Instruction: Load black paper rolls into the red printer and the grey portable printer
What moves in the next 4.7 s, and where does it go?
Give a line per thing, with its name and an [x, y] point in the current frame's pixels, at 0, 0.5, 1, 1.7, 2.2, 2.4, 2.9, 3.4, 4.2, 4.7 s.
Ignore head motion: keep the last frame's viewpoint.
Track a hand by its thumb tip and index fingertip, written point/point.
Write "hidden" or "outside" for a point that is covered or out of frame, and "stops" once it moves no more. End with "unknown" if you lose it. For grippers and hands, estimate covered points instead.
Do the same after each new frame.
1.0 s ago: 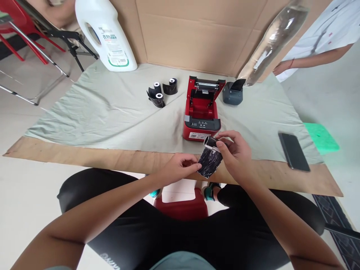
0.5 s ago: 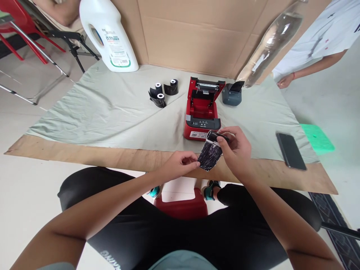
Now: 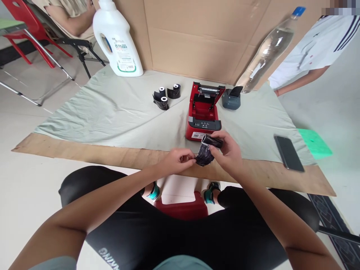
black paper roll: [211, 143] [216, 113] [202, 110] [200, 109] [200, 108] [202, 111] [199, 113] hidden hidden hidden
left hand: [196, 161]/[192, 163] [199, 166]/[197, 169] [199, 173]/[196, 176] [199, 173]/[197, 175] [199, 174]/[196, 175] [200, 174]/[196, 175] [199, 173]/[195, 174] [202, 126]/[207, 122] [191, 114]/[198, 109] unknown
right hand: [210, 145]/[211, 137] [215, 116]/[214, 109] [204, 114]/[200, 112] [206, 112]/[202, 111] [207, 116]/[206, 115] [207, 115]/[207, 114] [201, 116]/[199, 120] [223, 97]/[223, 92] [215, 119]/[221, 101] [216, 118]/[218, 106]

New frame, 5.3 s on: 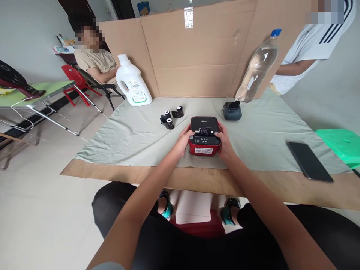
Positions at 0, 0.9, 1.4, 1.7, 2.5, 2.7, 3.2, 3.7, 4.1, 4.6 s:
left hand: [194, 134]/[195, 124] [193, 133]/[193, 123] [193, 135]/[193, 125] [199, 135]/[197, 124] [201, 130]/[201, 129] [200, 130]/[198, 132] [202, 130]/[201, 134] [203, 126]/[202, 130] [204, 129]/[202, 133] [204, 126]/[204, 127]
right hand: [215, 133]/[216, 121] [218, 131]/[217, 122] [215, 134]/[214, 127] [207, 148]/[219, 129] [224, 106]/[221, 105] [226, 106]/[219, 111] [222, 117]/[220, 113] [226, 111]/[221, 116] [226, 112]/[220, 117] [222, 123]/[220, 122]

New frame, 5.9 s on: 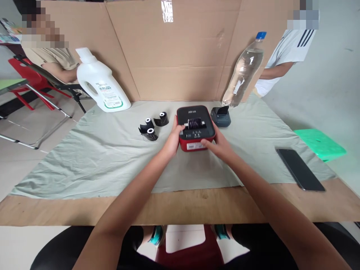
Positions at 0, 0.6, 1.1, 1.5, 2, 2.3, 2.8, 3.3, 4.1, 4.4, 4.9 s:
red printer with black lid: [195, 129] [193, 111] stops
grey portable printer: [221, 117] [221, 117] [223, 122] [214, 156] [210, 158] [209, 160] [204, 162] stops
left hand: [185, 126]/[182, 112] [182, 109]/[181, 104] [184, 149]/[181, 135] [188, 187]/[191, 170] [191, 189]/[195, 172] unknown
right hand: [199, 141]/[204, 119] [204, 113]/[215, 102] [215, 127]/[234, 114] [207, 161]/[230, 139] [203, 162]/[225, 143] [202, 169]/[224, 147] [194, 170]/[213, 151] [194, 174]/[217, 154] stops

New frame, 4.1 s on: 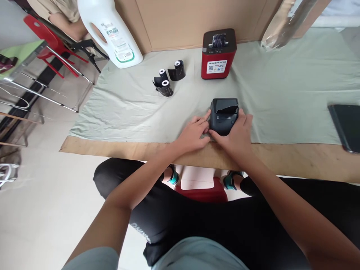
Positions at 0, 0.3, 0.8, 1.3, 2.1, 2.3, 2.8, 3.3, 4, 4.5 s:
white roll with black paper tail: hidden hidden hidden hidden [224, 106] [224, 106] [224, 106] [227, 96] [154, 96] [148, 104]
left hand: [206, 137]/[206, 137] [204, 136]/[206, 136] [202, 134]/[204, 135] [202, 134]/[208, 131] [202, 137]/[210, 137] [202, 137]/[210, 137] [202, 134]/[209, 135] [204, 132]/[208, 132] [161, 102]/[151, 94] [115, 97]/[106, 91]
right hand: [210, 131]/[239, 108] [210, 131]/[238, 108] [210, 131]/[239, 108] [216, 127]/[237, 107] [246, 88]/[235, 80] [250, 88]/[234, 88] [220, 108]/[222, 101] [229, 98]/[226, 95] [155, 87]/[154, 86] [139, 98]/[149, 99]

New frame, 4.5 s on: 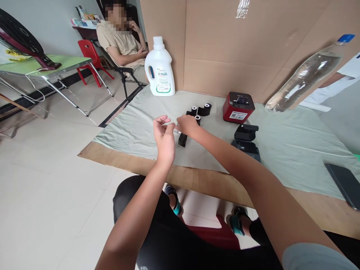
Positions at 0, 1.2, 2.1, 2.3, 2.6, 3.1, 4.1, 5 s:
grey portable printer: [246, 145] [246, 145] [246, 145] [246, 145] [246, 145] [246, 145] [252, 155] [249, 155]
black paper roll: [197, 120] [256, 128] [251, 147] [251, 142] [250, 143] [246, 146] hidden hidden
left hand: [173, 125]/[167, 120] [202, 139]/[200, 136] [227, 172]/[239, 165] [228, 171]/[239, 164] [227, 172]/[238, 164] [228, 171]/[237, 165] [239, 168]/[252, 161] [234, 163]/[235, 162]
right hand: [173, 125]/[179, 126] [264, 130]/[258, 128] [248, 148]/[242, 142] [249, 146]/[243, 140] [250, 145]/[245, 141] [248, 147]/[243, 144] [255, 149]/[262, 150] [253, 149]/[250, 141]

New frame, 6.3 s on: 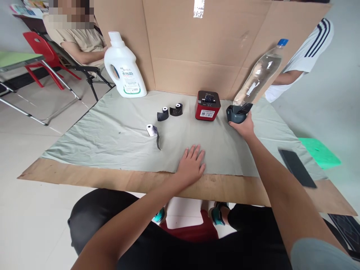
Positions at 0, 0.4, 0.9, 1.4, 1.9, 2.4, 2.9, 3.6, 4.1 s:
red printer with black lid: [208, 106] [208, 106] [209, 106] [209, 107] [212, 139] [210, 137] stops
left hand: [204, 164]/[203, 151] [208, 168]/[212, 159] [201, 133]/[204, 126] [203, 115]/[202, 102] [195, 157]/[196, 137] [194, 154]/[196, 137] [190, 149]/[198, 142] [188, 146]/[197, 138] [191, 146]/[196, 141]
right hand: [229, 123]/[246, 109] [232, 117]/[254, 108] [215, 107]/[220, 101] [209, 115]/[217, 102] [214, 155]/[224, 138] [210, 154]/[221, 138] [221, 151]/[227, 139] [224, 149]/[226, 138] [224, 148]/[225, 138]

